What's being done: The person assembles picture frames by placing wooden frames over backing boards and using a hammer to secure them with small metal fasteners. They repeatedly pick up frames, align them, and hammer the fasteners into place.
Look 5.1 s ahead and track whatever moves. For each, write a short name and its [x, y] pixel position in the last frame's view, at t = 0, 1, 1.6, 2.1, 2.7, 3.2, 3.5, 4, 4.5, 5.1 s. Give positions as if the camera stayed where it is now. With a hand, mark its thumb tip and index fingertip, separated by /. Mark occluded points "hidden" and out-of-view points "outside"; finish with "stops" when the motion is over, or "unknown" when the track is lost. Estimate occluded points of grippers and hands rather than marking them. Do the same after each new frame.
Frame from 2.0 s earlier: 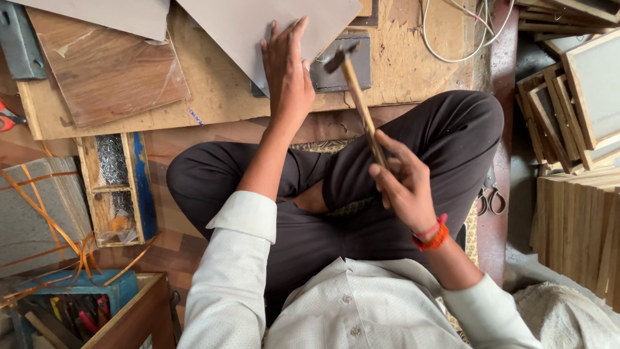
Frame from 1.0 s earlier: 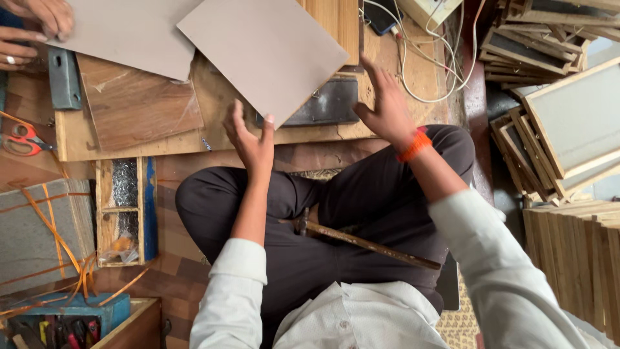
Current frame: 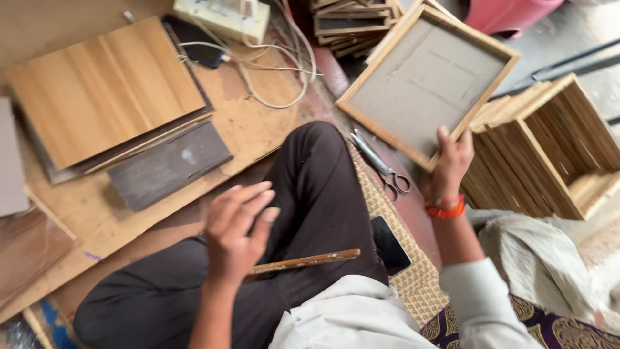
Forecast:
wooden frame with beige backing board: [426, 85] [412, 66] stops
empty wooden frame: hidden [411, 79] [213, 183] [187, 170] [153, 152] [181, 213] [181, 217] [184, 220] [199, 216] [209, 207]
left hand: [280, 205]/[275, 189] [198, 192]/[191, 177] [120, 222]/[137, 216] [85, 253]/[81, 224] [97, 268]/[51, 246] [19, 269]/[29, 248] [37, 261]/[47, 254] [48, 281]/[59, 272] [56, 307]/[81, 284] [59, 322]/[92, 291]
right hand: [442, 128]/[447, 114] [402, 152]/[389, 143] [268, 183]/[250, 167] [283, 107]/[280, 88] [294, 175]/[290, 145] [297, 193]/[289, 175] [338, 156]/[294, 174] [352, 141]/[268, 147] [361, 141]/[276, 139] [367, 142]/[290, 135]

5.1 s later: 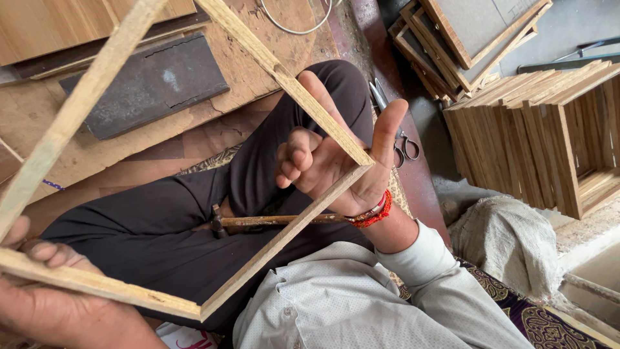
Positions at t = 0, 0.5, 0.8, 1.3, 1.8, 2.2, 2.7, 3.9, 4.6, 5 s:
empty wooden frame: [184, 160] [184, 163] [183, 159] [181, 167] [180, 159] [203, 154] stops
left hand: outside/[29, 238] outside/[33, 252] outside/[29, 249] [6, 247]/[45, 224] [45, 193]/[57, 186] [352, 239]/[348, 219] [366, 209]/[364, 197] [374, 213]/[374, 208] [365, 194]/[365, 183] [331, 219]/[334, 211]
right hand: [408, 104]/[307, 75] [411, 111]/[305, 83] [404, 113]/[300, 87] [424, 112]/[306, 65] [497, 136]/[374, 41] [459, 137]/[300, 63] [437, 148]/[256, 87] [440, 145]/[249, 78] [450, 127]/[291, 73] [415, 128]/[291, 73]

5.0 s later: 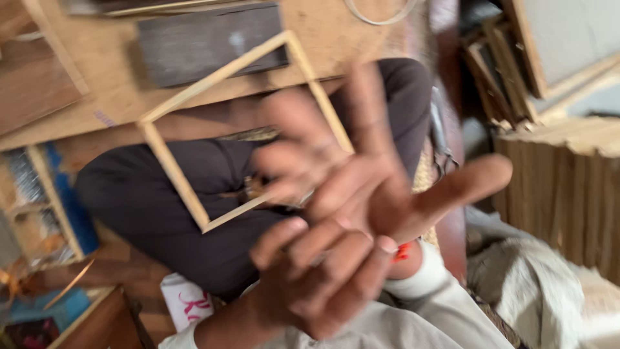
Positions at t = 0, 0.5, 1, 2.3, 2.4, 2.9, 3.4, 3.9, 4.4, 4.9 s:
wooden-handled hammer: [309, 215] [309, 215] [309, 215] [236, 90] [235, 82] [257, 115] [292, 210] [301, 213] [295, 211] [295, 211]
empty wooden frame: [247, 131] [247, 131] [232, 127] [137, 2] outside outside outside outside [185, 53] [182, 2]
left hand: [363, 242]/[370, 236] [126, 123]/[104, 99] [98, 102]/[82, 96] [176, 46]/[160, 44] [177, 48]/[161, 44] [186, 56]/[172, 45] [230, 43]/[202, 30] [243, 86]/[225, 110] [243, 166]/[223, 162] [112, 100]/[121, 84]
right hand: [488, 167]/[360, 73] [445, 143]/[400, 134] [416, 142]/[373, 145] [265, 128]/[245, 95] [262, 126]/[241, 93] [282, 163]/[271, 124] [322, 232]/[303, 200] [332, 230]/[313, 205] [371, 29]/[348, 17] [297, 47]/[300, 15]

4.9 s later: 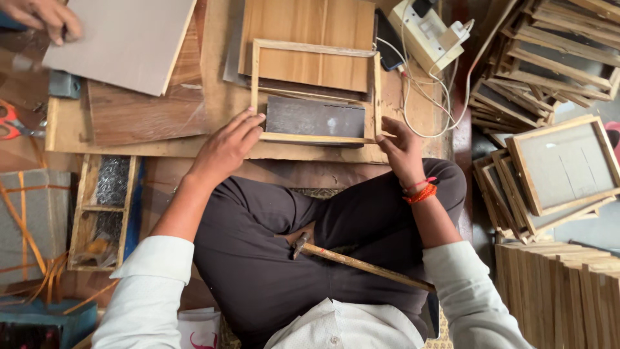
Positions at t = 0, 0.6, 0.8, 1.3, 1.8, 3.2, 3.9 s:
empty wooden frame: [316, 92] [309, 78] [313, 70] [309, 68] [308, 67] [269, 67] [269, 67]
orange-handled scissors: [15, 126] [15, 126] [15, 126] [15, 126] [15, 126] hidden [106, 181]
orange plastic strapping: [41, 264] [41, 264] [41, 264] [7, 290] outside outside outside
left hand: [246, 138]/[258, 129] [83, 190]/[56, 185] [31, 239]/outside [30, 264]/[10, 267] outside outside [9, 181]/[25, 187]
right hand: [380, 136]/[385, 118] [374, 126]/[377, 106] [372, 117]/[377, 99] [369, 115]/[372, 100] [369, 114]/[373, 100] [210, 156]/[205, 147] [103, 211]/[57, 194]

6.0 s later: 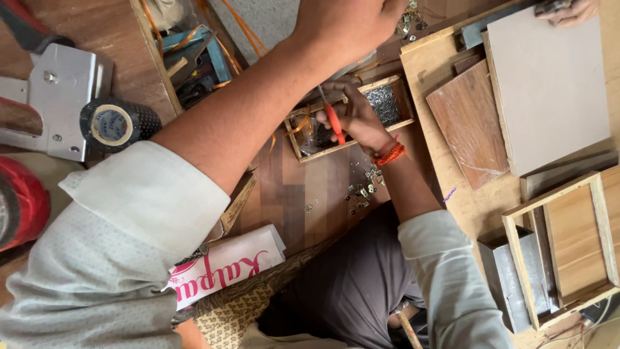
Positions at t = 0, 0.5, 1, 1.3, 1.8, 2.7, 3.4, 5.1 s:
glossy woodgrain board with grey back: [257, 24] [257, 24] [257, 24] [257, 24] [257, 24] [257, 24] [257, 24] [281, 13]
orange-handled scissors: [329, 111] [345, 95] [333, 88] [343, 101] outside outside outside hidden
right hand: [323, 120]/[327, 89] [355, 88]/[339, 93] [334, 66]/[343, 48] [341, 83]/[341, 63] outside outside outside outside

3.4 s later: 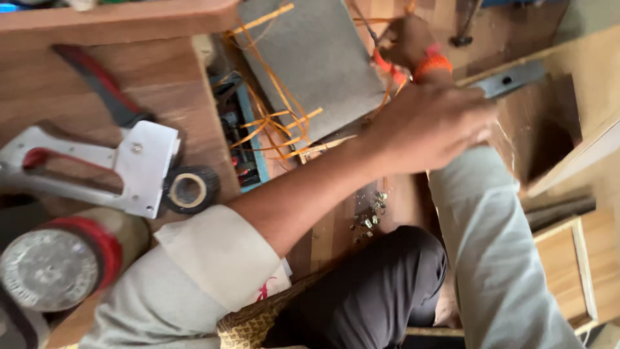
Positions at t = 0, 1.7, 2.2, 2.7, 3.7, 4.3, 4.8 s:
glossy woodgrain board with grey back: [305, 68] [305, 61] [554, 187] [553, 302] [542, 296] [550, 302] [549, 299]
orange-handled scissors: [380, 53] hidden hidden [379, 84] stops
left hand: [489, 130]/[474, 124] [470, 69]/[460, 66] [428, 75]/[423, 81] [452, 225]/[460, 219] [478, 250]/[497, 240] [466, 247]/[484, 238] [467, 250]/[480, 237]
right hand: [362, 51]/[374, 38] [392, 46]/[401, 32] outside outside/[481, 341] outside outside outside

